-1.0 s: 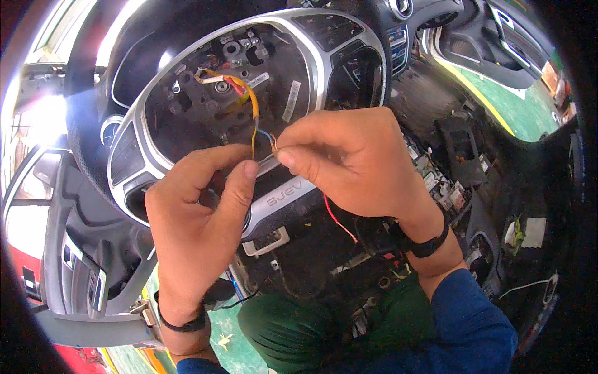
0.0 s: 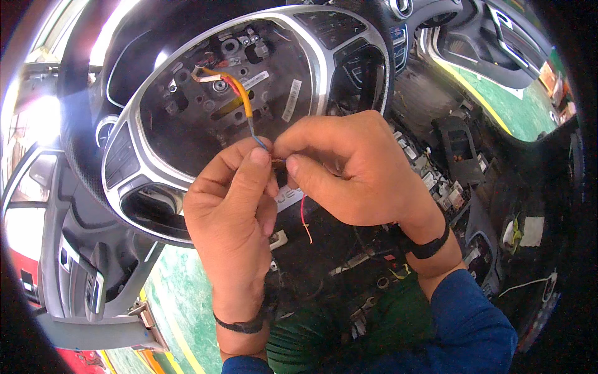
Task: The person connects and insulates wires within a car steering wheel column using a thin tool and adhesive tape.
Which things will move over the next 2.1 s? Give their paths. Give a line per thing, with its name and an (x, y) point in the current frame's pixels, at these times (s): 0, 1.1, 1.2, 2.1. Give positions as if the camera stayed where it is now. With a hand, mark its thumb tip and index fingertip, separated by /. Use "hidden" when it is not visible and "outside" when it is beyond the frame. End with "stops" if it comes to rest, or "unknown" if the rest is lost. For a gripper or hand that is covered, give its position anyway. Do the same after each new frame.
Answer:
red lead wire with small yellow component: (303, 209) (314, 228) (316, 228) (367, 186)
left hand: (253, 147)/(266, 144) (246, 165)/(255, 143) (248, 165)/(257, 140) (257, 153)/(282, 141)
right hand: (293, 168)/(290, 161) (274, 154)/(276, 161) (275, 151)/(277, 164) (284, 144)/(295, 183)

